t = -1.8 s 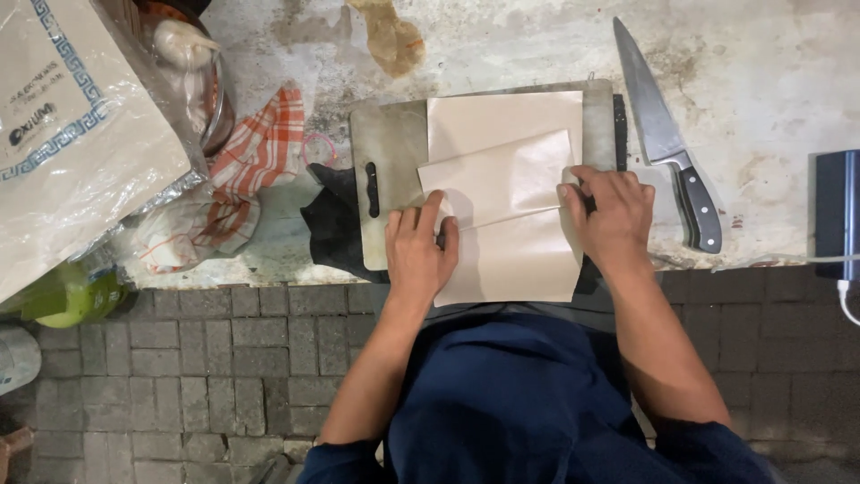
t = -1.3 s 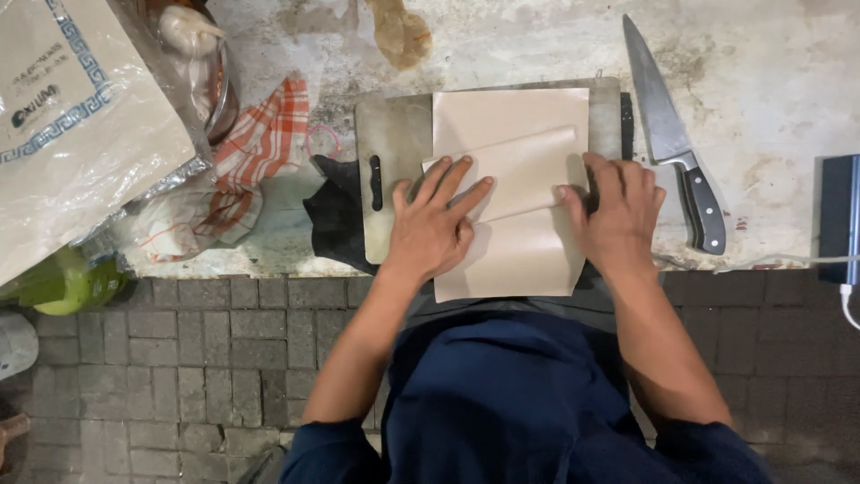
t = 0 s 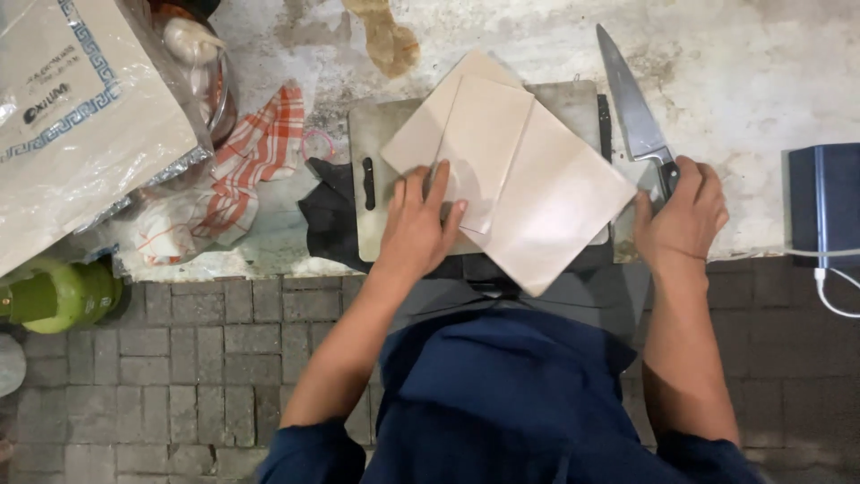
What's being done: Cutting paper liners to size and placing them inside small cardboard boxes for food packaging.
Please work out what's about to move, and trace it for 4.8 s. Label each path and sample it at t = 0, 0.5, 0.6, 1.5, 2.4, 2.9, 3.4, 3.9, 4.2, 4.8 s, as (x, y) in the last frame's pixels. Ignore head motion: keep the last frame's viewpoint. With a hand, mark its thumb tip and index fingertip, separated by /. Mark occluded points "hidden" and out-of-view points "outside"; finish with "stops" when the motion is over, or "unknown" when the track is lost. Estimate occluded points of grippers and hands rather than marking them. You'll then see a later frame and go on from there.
chef's knife with black handle: (648, 141) (642, 202) (605, 266) (560, 301) (551, 262) (563, 283) (550, 243) (608, 227) (604, 209) (640, 134)
beige paper liner: (480, 155) (482, 160) (485, 153) (499, 189) (495, 186) (507, 207) (508, 203) (507, 204) (510, 203) (484, 137)
left hand: (461, 202)/(444, 163) (467, 229)/(464, 201) (478, 218)/(466, 215) (537, 280)/(520, 247) (546, 219)/(527, 163) (549, 215)/(530, 144) (538, 193)/(519, 134) (538, 196)/(517, 136) (528, 197)/(505, 126) (421, 139)/(418, 123)
right hand: (641, 196)/(681, 162) (633, 271)/(643, 268) (611, 328)/(608, 302) (575, 357)/(569, 360) (552, 308)/(547, 315) (565, 330)/(560, 344) (536, 276)/(530, 285) (597, 270)/(587, 271) (587, 268)/(594, 257) (651, 199)/(669, 156)

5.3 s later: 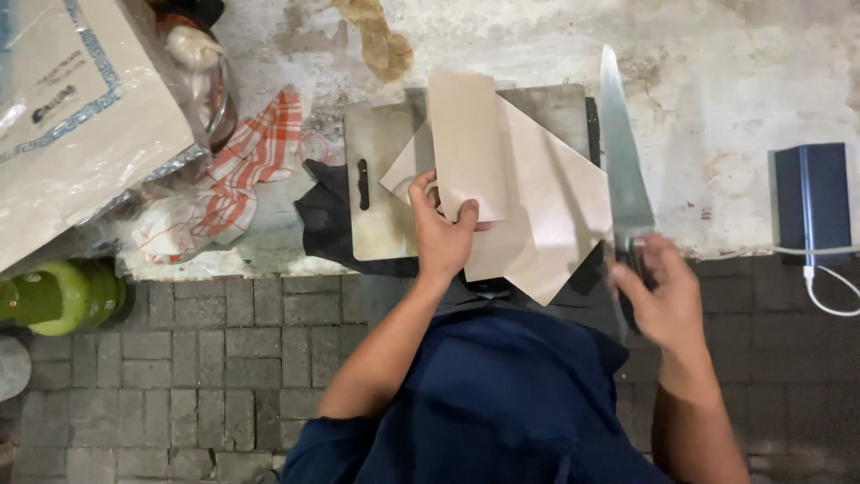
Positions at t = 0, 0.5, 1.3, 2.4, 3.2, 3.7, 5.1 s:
chef's knife with black handle: (629, 195) (555, 316) (525, 278) (543, 258) (546, 251) (602, 215) (641, 122)
beige paper liner: (468, 148) (478, 153) (492, 194) (495, 194) (498, 202) stops
left hand: (466, 204)/(434, 174) (475, 200)/(438, 153) (536, 205)/(514, 157) (538, 211)/(515, 159) (530, 197)/(517, 146) (526, 199)/(514, 149) (469, 169)/(441, 125)
right hand: (619, 270)/(643, 239) (578, 369)/(564, 346) (529, 311)/(526, 310) (538, 295)/(536, 303) (542, 289)/(540, 293) (586, 263)/(583, 267) unknown

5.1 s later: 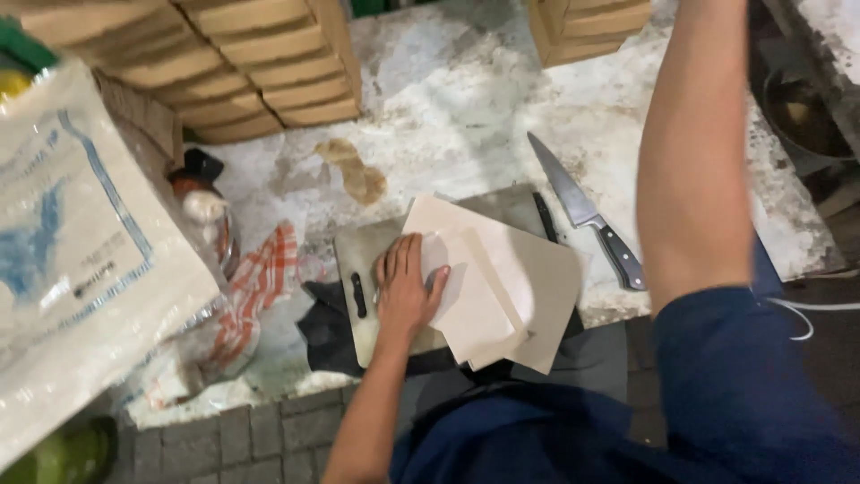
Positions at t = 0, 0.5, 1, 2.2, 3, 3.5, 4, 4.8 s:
beige paper liner: (473, 296) (453, 278) (452, 285) (467, 334) (467, 334) (475, 312) (541, 265) (483, 309)
small brown cardboard box: hidden hidden hidden (456, 234) (446, 227) (384, 222) (486, 276) (486, 266)
left hand: (448, 269)/(418, 236) (446, 263)/(418, 233) (449, 274)/(422, 239) (376, 207)/(386, 187) (427, 268)/(392, 253) (349, 265)/(342, 250) (437, 283)/(433, 267) (442, 313)/(451, 301)

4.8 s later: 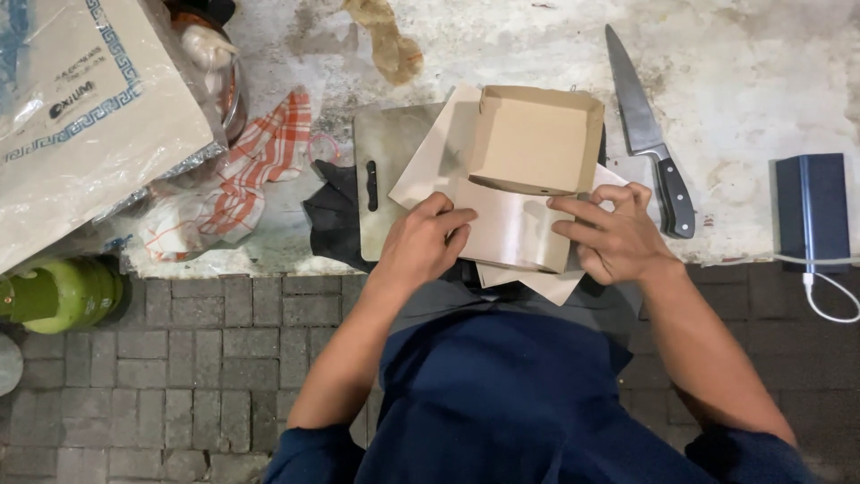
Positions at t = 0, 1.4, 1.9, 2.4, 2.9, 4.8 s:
small brown cardboard box: (524, 181) (529, 196) (526, 215) (508, 205) outside hidden
left hand: (463, 225)/(476, 214) (469, 185)/(484, 146) (499, 284)/(491, 223) (509, 258)/(521, 233) outside (466, 231)/(445, 192)
right hand: (575, 239)/(558, 231) (551, 264)/(567, 242) (569, 248)/(602, 215) (565, 249)/(575, 219) (581, 253)/(589, 228) unknown

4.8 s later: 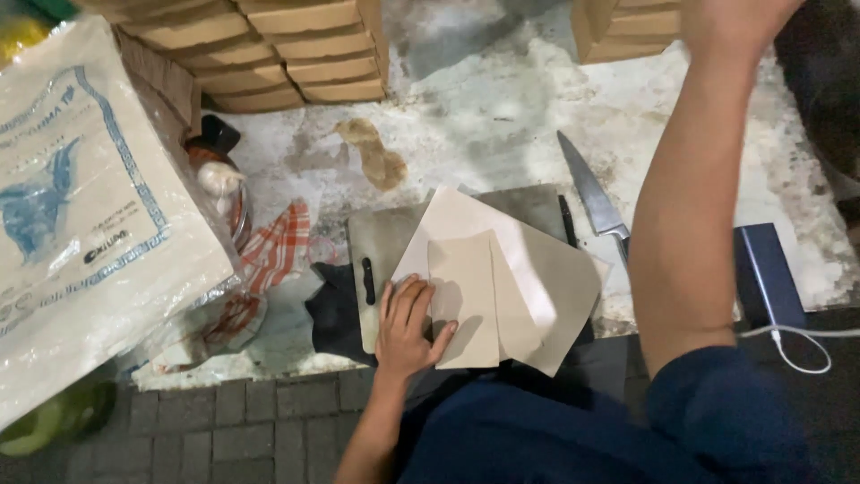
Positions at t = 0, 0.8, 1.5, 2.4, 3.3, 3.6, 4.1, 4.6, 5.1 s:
beige paper liner: (464, 298) (464, 298) (464, 298) (430, 300) (505, 307) (504, 308) (501, 305) (507, 311) (507, 311)
small brown cardboard box: hidden (551, 274) (537, 247) (536, 243) (509, 263) (508, 262) (505, 259) (505, 262) (518, 294)
left hand: (457, 324)/(435, 290) (544, 315)/(533, 278) (444, 197)/(445, 188) (414, 314)/(415, 299) (478, 306)/(454, 277) (482, 341)/(467, 314) (467, 350)/(444, 320) (464, 275)/(440, 235) (458, 282)/(481, 251)

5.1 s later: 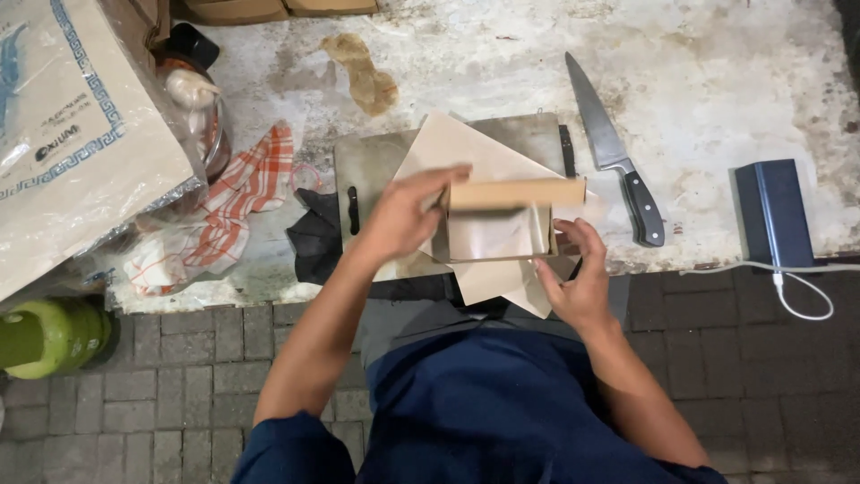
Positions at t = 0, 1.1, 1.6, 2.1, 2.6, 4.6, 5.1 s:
small brown cardboard box: (505, 218) (486, 221) outside outside outside hidden hidden
left hand: (442, 204)/(468, 169) (485, 264)/(496, 243) (349, 8)/outside outside outside (449, 244)/(444, 218) (500, 265)/(484, 206)
right hand: (539, 259)/(583, 219) (555, 256)/(558, 227) (516, 247)/(526, 214) unknown

